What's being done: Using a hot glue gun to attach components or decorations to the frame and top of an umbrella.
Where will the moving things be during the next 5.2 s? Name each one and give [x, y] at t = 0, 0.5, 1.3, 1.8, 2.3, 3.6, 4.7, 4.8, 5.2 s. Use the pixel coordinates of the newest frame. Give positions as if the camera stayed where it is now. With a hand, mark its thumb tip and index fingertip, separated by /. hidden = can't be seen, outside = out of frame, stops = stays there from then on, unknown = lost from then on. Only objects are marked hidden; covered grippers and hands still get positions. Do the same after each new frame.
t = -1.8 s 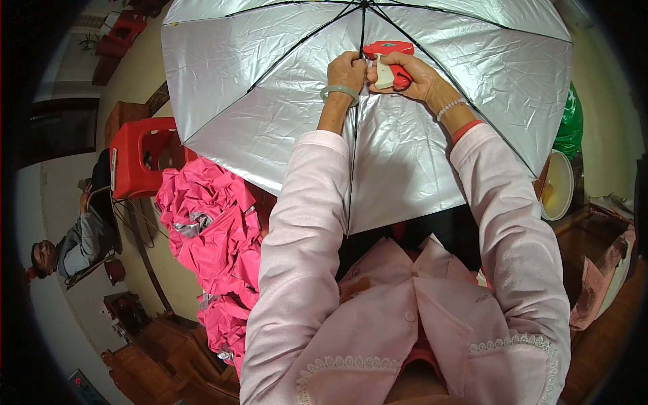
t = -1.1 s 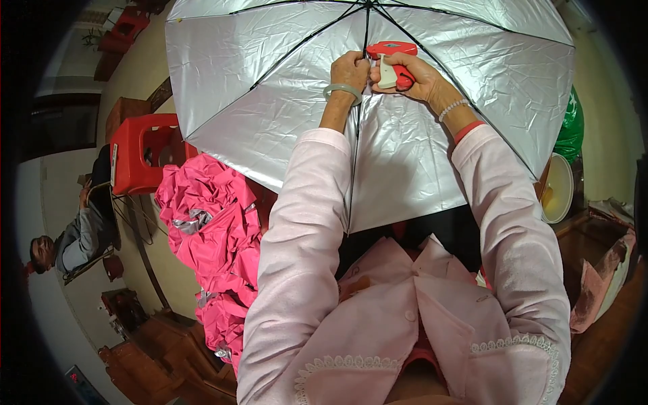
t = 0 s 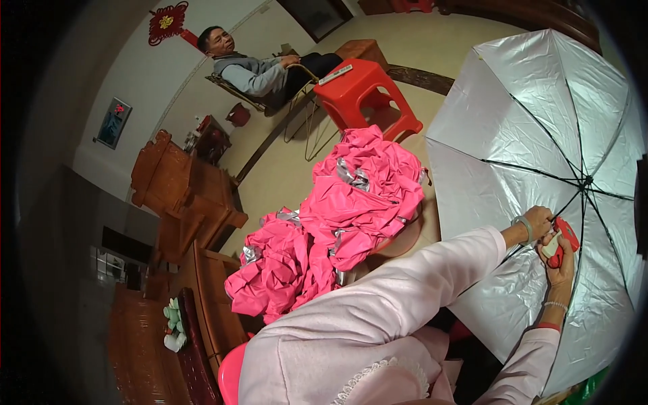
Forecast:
open silver-lined umbrella: [585, 183] [582, 183] [583, 182] [583, 184] [572, 182] [572, 189] [576, 181] [583, 188] [581, 185]
left hand: [547, 223]/[548, 222] [536, 222]/[537, 216] [544, 220]/[544, 219] [543, 221]/[544, 218] [532, 189]/[530, 184] [543, 220]/[544, 217] [540, 243]/[541, 228] [543, 242]/[544, 229] [546, 228]/[546, 228]
right hand: [559, 235]/[555, 232] [546, 241]/[549, 224] [555, 233]/[552, 234] [554, 237]/[550, 234] [559, 241]/[559, 237] [556, 238]/[552, 233] [547, 249]/[552, 234] [558, 239]/[552, 234] [560, 239]/[555, 236]

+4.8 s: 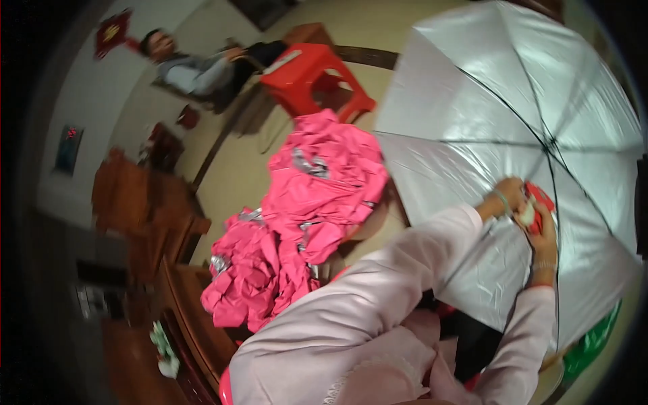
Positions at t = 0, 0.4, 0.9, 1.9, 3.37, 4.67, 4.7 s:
left hand: [513, 202]/[511, 189] [514, 188]/[514, 188] [515, 187]/[512, 182] [510, 184]/[508, 180] stops

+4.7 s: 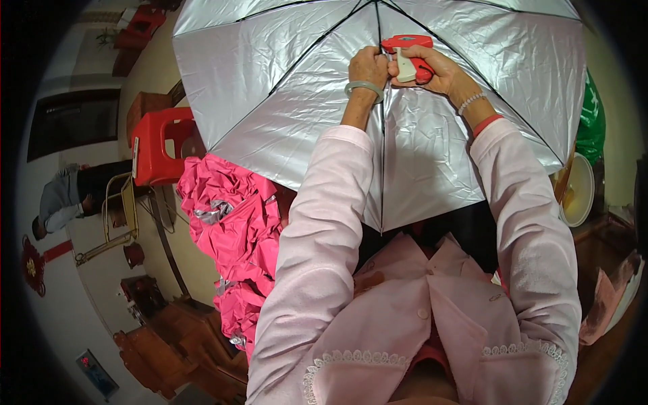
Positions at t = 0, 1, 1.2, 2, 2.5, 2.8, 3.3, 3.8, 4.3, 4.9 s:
red and white gun tool: [408, 54] [411, 53] [410, 51] [411, 52] [412, 53] [412, 53] [411, 53] [410, 53] [411, 49] [436, 65]
left hand: [381, 54]/[377, 51] [392, 61]/[382, 57] [401, 67]/[386, 56] [385, 54]/[383, 53] stops
right hand: [404, 51]/[394, 54] [405, 51]/[394, 52] [412, 51]/[400, 49] [409, 50]/[397, 54] [409, 49]/[397, 52] [409, 49]/[398, 53] [408, 50]/[397, 53] [407, 51]/[395, 54] [406, 52]/[402, 56] [429, 66]/[420, 66]

